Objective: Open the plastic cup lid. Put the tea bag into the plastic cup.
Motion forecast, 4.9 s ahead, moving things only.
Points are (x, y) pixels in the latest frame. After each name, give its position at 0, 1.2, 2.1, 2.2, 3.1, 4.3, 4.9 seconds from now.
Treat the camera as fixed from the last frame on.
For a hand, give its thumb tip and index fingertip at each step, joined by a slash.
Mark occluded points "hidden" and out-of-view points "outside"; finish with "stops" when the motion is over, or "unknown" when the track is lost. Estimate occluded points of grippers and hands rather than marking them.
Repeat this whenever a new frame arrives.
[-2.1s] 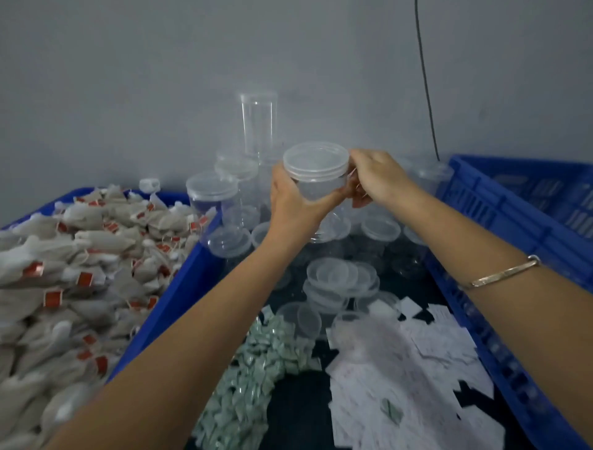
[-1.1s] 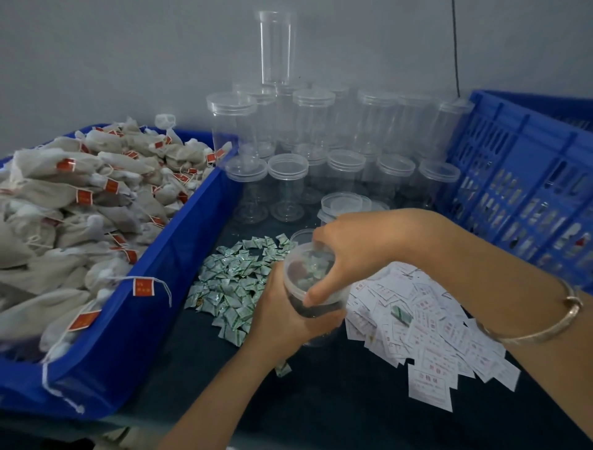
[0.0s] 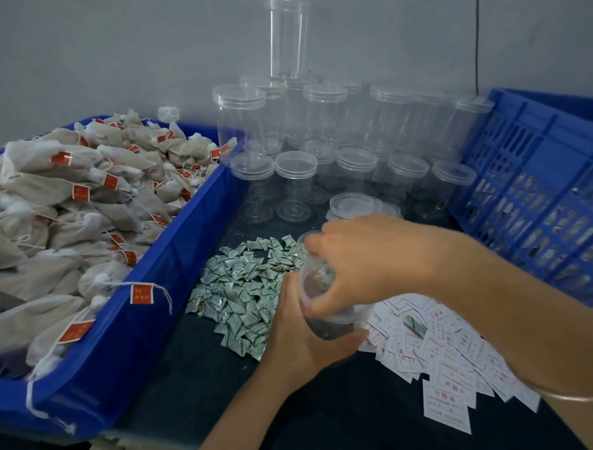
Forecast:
clear plastic cup: (335, 311) (331, 313) (333, 308) (334, 307) (337, 300) (319, 305) (320, 305)
translucent round cup lid: (337, 287) (336, 290) (337, 282) (337, 281) (402, 241) (407, 239) (407, 239)
right hand: (300, 306)/(327, 274) (319, 313)/(303, 281) unknown

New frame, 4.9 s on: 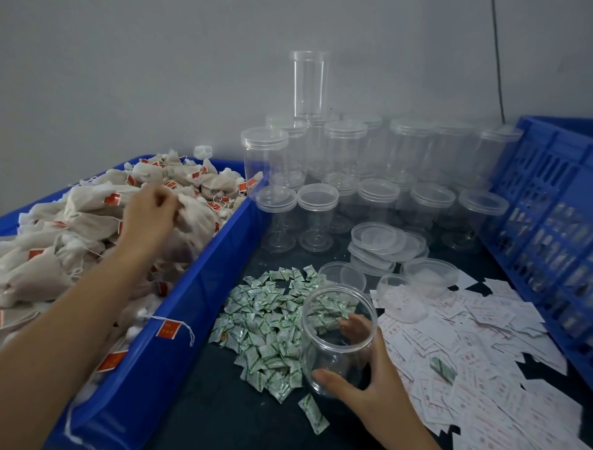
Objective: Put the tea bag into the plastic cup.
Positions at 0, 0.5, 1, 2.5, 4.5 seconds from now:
bunch of cloth tea bags: (190, 223) (291, 205) (332, 275) (341, 353) (339, 366)
left hand: (174, 193)/(180, 199) (274, 171)/(293, 164) (333, 230)/(340, 238) (296, 238)/(312, 224) (185, 256)/(187, 254)

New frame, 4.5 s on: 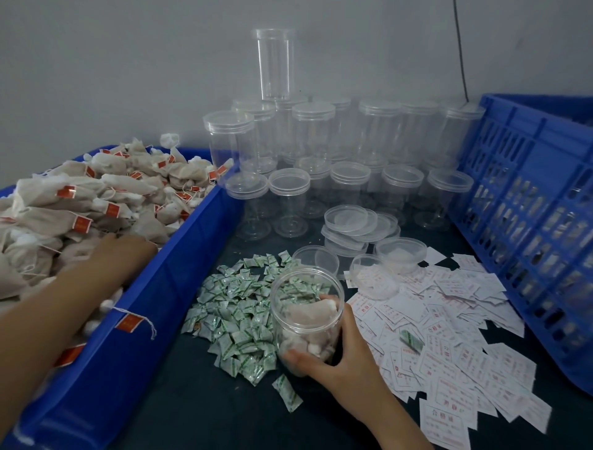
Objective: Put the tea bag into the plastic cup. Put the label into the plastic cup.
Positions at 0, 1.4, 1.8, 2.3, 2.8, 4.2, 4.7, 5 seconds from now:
clear plastic cup: (308, 322) (307, 320) (307, 320) (306, 320) (306, 315) (306, 313) (422, 191) outside
bunch of cloth tea bags: (309, 343) (309, 344) (309, 343) (306, 351) (303, 339) hidden hidden outside
cloth tea bag with red tag: (310, 315) (305, 307) (305, 307) (301, 305) (302, 305) (301, 301) (414, 171) outside
small green sachet: hidden (260, 280) (280, 291) (321, 313) (323, 314) (322, 313) hidden hidden
white paper label with red print: hidden hidden hidden hidden (380, 321) (294, 329) (410, 211) outside
left hand: (153, 247)/(156, 245) (269, 280)/(267, 284) (284, 231)/(277, 239) (340, 336)/(295, 250) (335, 331)/(296, 269) (338, 335)/(290, 265) (486, 215)/(435, 131) outside
right hand: (283, 359)/(311, 299) (283, 355)/(308, 296) (283, 356)/(308, 297) (345, 314)/(352, 289) (381, 315)/(386, 328) (292, 249)/(308, 258) (416, 161)/(405, 129) outside

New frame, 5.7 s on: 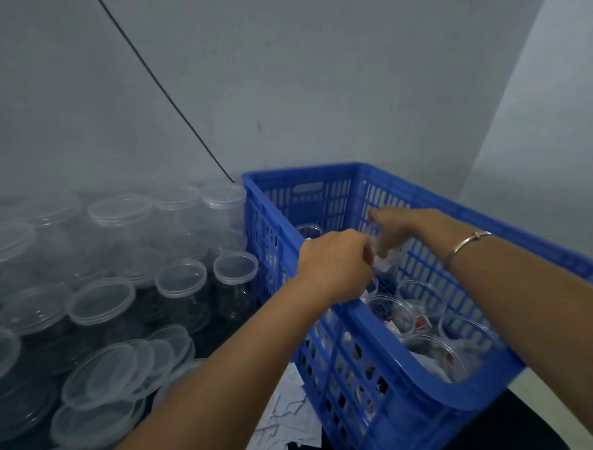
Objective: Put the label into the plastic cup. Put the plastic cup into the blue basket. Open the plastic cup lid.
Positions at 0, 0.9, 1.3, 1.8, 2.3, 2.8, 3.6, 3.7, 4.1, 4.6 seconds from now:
left hand: (359, 261)/(371, 258) (172, 244)/(181, 228) outside outside outside outside outside outside outside outside
right hand: (378, 260)/(369, 224) (209, 206)/(201, 193) outside outside outside outside outside outside outside outside

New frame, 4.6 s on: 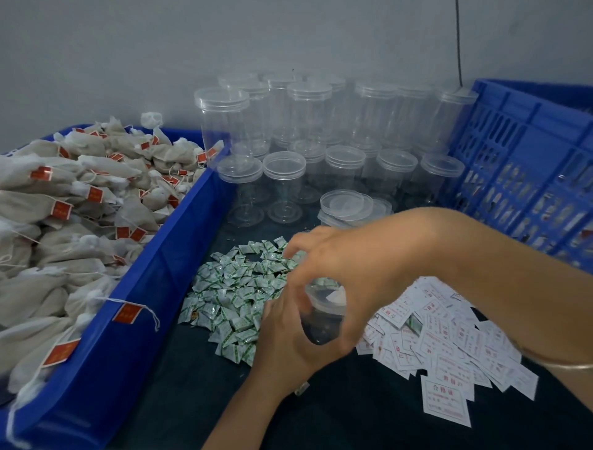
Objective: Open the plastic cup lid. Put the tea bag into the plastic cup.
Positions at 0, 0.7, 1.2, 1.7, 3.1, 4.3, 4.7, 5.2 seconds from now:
clear plastic cup: (326, 314) (330, 310) (329, 310) (320, 308) (327, 293) stops
translucent round cup lid: (334, 287) (333, 282) (332, 283) (333, 265) (326, 199) stops
cloth tea bag with red tag: hidden hidden hidden hidden hidden (184, 185) (337, 313) (338, 314)
left hand: (360, 341)/(325, 289) (360, 341)/(321, 286) (361, 340)/(321, 287) (354, 332)/(318, 287) (347, 354)/(290, 248) (182, 158)/(181, 170) (288, 220)/(285, 201) (122, 252)/(116, 250)
right hand: (317, 339)/(307, 309) (289, 299)/(318, 265) (284, 290)/(329, 265) (368, 296)/(308, 271) (312, 334)/(354, 264) (309, 346)/(343, 273) (305, 343)/(339, 276) (307, 346)/(345, 277)

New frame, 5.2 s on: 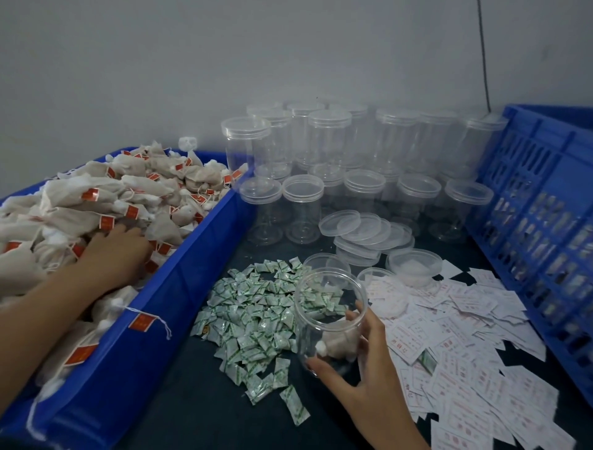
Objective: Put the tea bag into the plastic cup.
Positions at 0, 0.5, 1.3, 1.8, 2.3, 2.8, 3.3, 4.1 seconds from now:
cloth tea bag with red tag: (338, 341) (336, 341) (335, 343) (335, 343) (335, 343) (333, 348) stops
bunch of cloth tea bags: hidden (150, 226) (323, 260) (312, 262) (323, 271) (324, 330) (325, 334) (325, 335)
left hand: (148, 263)/(144, 261) (179, 175)/(170, 194) (324, 203)/(318, 234) (290, 190)/(292, 229) (309, 181)/(313, 209) (264, 175)/(269, 193) (170, 255)/(169, 258) (321, 256)/(318, 255)
right hand: (307, 370)/(350, 303) (306, 367)/(346, 301) (379, 311)/(390, 272) (348, 282)/(346, 271) (342, 293)/(348, 293) (292, 371)/(344, 285) (298, 369)/(342, 303) (298, 367)/(340, 304)

